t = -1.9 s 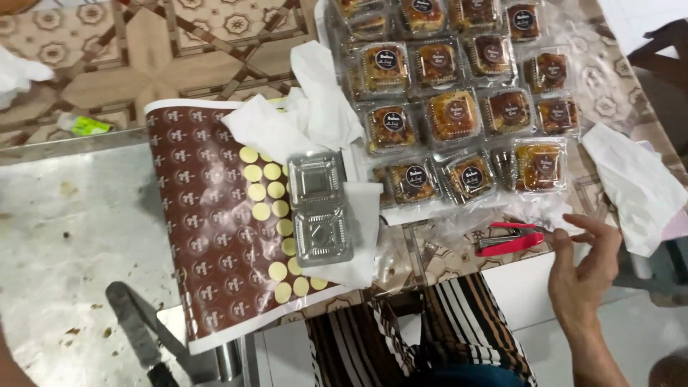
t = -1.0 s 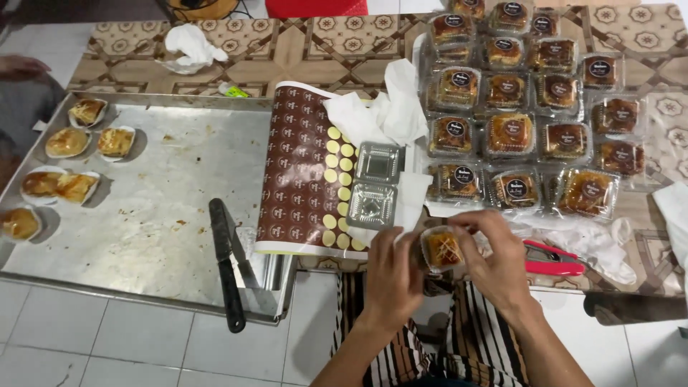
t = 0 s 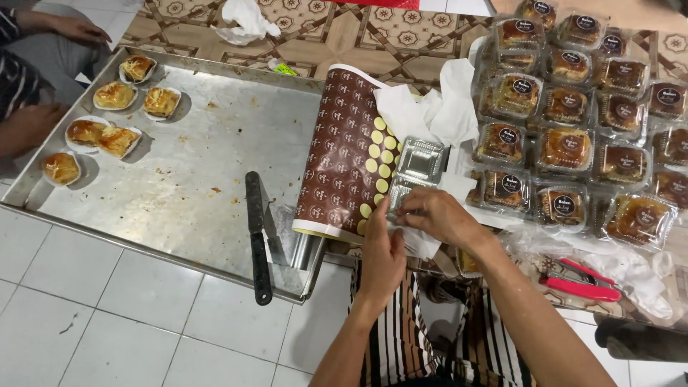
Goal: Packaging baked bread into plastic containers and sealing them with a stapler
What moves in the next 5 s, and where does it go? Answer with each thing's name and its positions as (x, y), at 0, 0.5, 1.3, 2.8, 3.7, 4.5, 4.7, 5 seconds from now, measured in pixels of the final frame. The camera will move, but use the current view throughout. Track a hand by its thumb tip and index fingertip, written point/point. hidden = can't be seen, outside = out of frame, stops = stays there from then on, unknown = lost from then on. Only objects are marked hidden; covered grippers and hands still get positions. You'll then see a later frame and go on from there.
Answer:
cheese-topped bread in paper cup: (469, 261) (469, 261) (469, 261) (447, 291) (448, 295) (452, 263) (455, 262) (456, 259)
clear plastic clamshell container: (416, 181) (408, 198) (413, 263) (443, 297) (450, 287) (449, 263) (453, 263) (457, 258)
left hand: (398, 234)/(388, 198) (408, 230)/(411, 209) (395, 239)/(408, 221) (424, 253)/(449, 260) (406, 244)/(449, 260) (464, 279)/(428, 240) (449, 290)/(415, 260) (456, 292)/(455, 287)
right hand: (403, 225)/(400, 222) (411, 196)/(406, 199) (439, 288)/(452, 251) (444, 311)/(446, 269) (487, 236)/(462, 212) (469, 276)/(476, 243) stops

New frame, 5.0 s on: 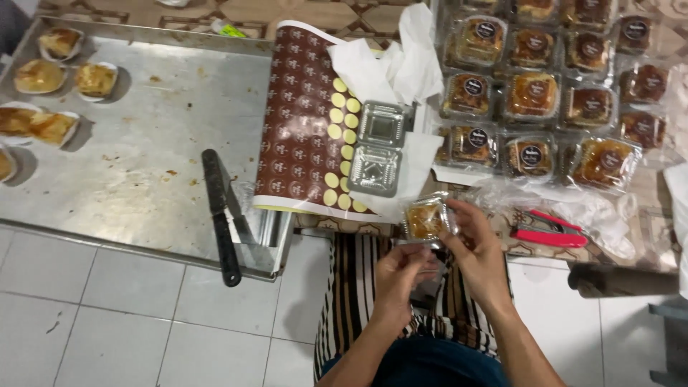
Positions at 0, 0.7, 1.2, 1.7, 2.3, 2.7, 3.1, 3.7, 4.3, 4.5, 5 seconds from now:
cheese-topped bread in paper cup: (426, 220) (427, 214) (429, 215) (431, 225) (434, 235) (432, 235) (427, 230) (432, 228) stops
clear plastic clamshell container: (428, 219) (426, 214) (428, 216) (430, 227) (433, 236) (432, 235) (428, 231) (432, 229) stops
red stapler: (549, 230) (549, 230) (537, 229) (545, 267) (478, 273) (474, 271) (481, 275) (482, 223) (469, 210) (500, 250) (479, 257)
left hand: (428, 253)/(428, 248) (421, 241)/(425, 241) (424, 243)/(425, 242) (414, 244)/(420, 248) (412, 250)/(414, 260) (411, 250)/(416, 258) (410, 245)/(413, 255) (406, 238)/(411, 243) (414, 240)/(418, 248) (422, 247)/(423, 250) (432, 251)/(437, 258)
right hand: (442, 232)/(445, 202) (504, 239)/(502, 220) (527, 246)/(541, 210) (550, 262)/(530, 241) (470, 259)/(450, 254) (466, 259)/(451, 257) (468, 270)/(460, 268) (463, 238)/(465, 221) (462, 223)/(460, 196) (474, 250)/(492, 233) (451, 245)/(465, 234)

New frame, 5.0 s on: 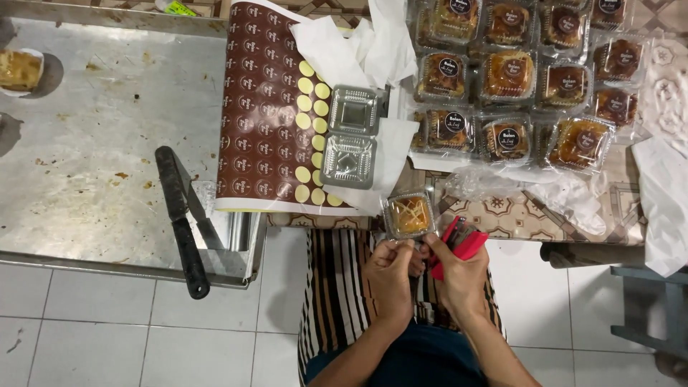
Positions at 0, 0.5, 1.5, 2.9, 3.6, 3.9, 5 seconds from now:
red stapler: (458, 246) (461, 243) (434, 269) (496, 215) (520, 215) stops
left hand: (411, 242)/(416, 248) (411, 237)/(412, 243) (412, 240)/(413, 248) (390, 201)/(392, 214) (388, 208)/(391, 215) (392, 207)/(393, 217) (307, 206)/(295, 200)
right hand: (430, 235)/(443, 222) (432, 232)/(441, 228) (434, 243)/(422, 243) (486, 228)/(499, 190) (401, 241)/(414, 177) (406, 237)/(405, 178) (321, 177)/(316, 160)

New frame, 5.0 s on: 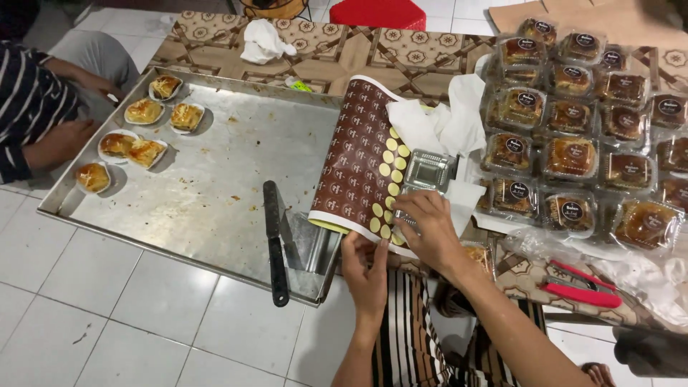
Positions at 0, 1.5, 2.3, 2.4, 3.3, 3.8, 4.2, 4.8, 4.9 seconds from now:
cheese-topped bread in paper cup: (476, 258) (476, 258) (476, 258) (476, 258) (475, 249) (480, 259) (478, 264) (512, 154) (517, 144)
clear plastic clamshell container: (477, 259) (477, 259) (477, 259) (477, 259) (475, 249) (480, 260) (478, 265) (512, 155) (517, 145)
round brown label sticker: hidden hidden (483, 257) (481, 258) (479, 260) (478, 261) (476, 261) (512, 151) (517, 139)
left hand: (384, 241)/(372, 235) (377, 220)/(366, 215) (440, 273)/(441, 265) (450, 271)/(449, 264) (461, 272)/(471, 255) (467, 275)/(466, 245) (447, 270)/(453, 253) (480, 165)/(493, 147) (482, 147)/(497, 133)
right hand: (394, 221)/(392, 207) (395, 197)/(393, 196) (493, 260)/(494, 251) (489, 258)/(490, 246) (482, 257)/(488, 238) (504, 256)/(509, 246) (498, 263)/(504, 243) (534, 164)/(547, 146) (541, 172)/(563, 146)

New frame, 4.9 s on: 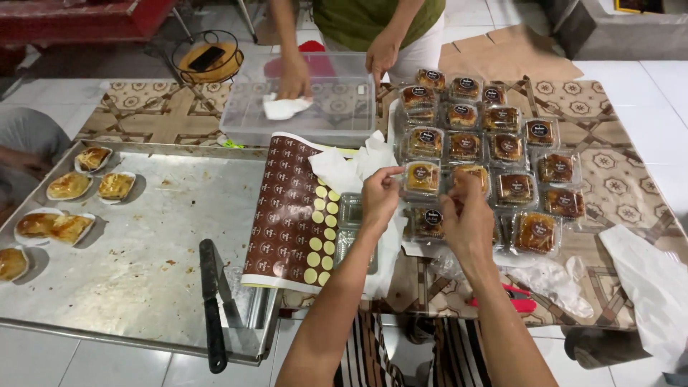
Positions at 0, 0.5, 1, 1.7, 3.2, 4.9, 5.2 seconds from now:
cheese-topped bread in paper cup: (71, 228) (71, 228) (71, 228) (71, 228) (88, 219) (251, 278) (423, 303)
left hand: (396, 183)/(407, 169) (406, 176)/(402, 165) (353, 299)/(358, 291) (342, 377)/(350, 363) (108, 229)/(40, 224) (252, 305)/(199, 234) (422, 323)/(408, 263)
right hand: (443, 201)/(454, 177) (422, 278)/(420, 261) (438, 346)/(431, 332) outside/(449, 381) (500, 312)/(493, 307) (454, 317)/(449, 305) (468, 313)/(464, 302)

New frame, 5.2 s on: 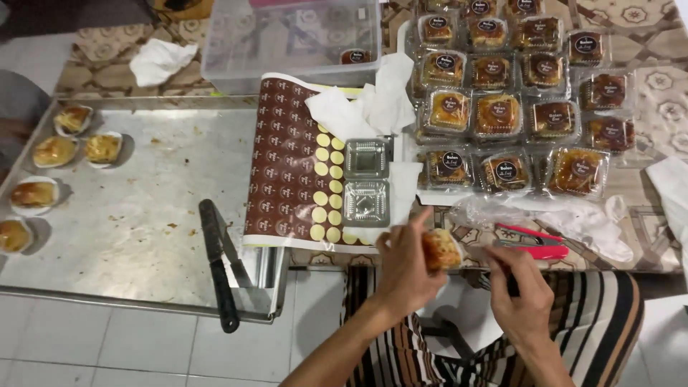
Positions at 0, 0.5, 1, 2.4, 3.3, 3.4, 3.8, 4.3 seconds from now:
left hand: (442, 271)/(426, 209) (396, 228)/(387, 211) (385, 227)/(381, 225) (394, 220)/(383, 227) (396, 218)/(383, 220) stops
right hand: (494, 260)/(490, 248) (468, 265)/(464, 252) (455, 268)/(447, 255) (414, 257)/(403, 244) (373, 151)/(370, 144) (375, 150)/(371, 145) (371, 142)/(370, 141) (367, 167)/(370, 161)

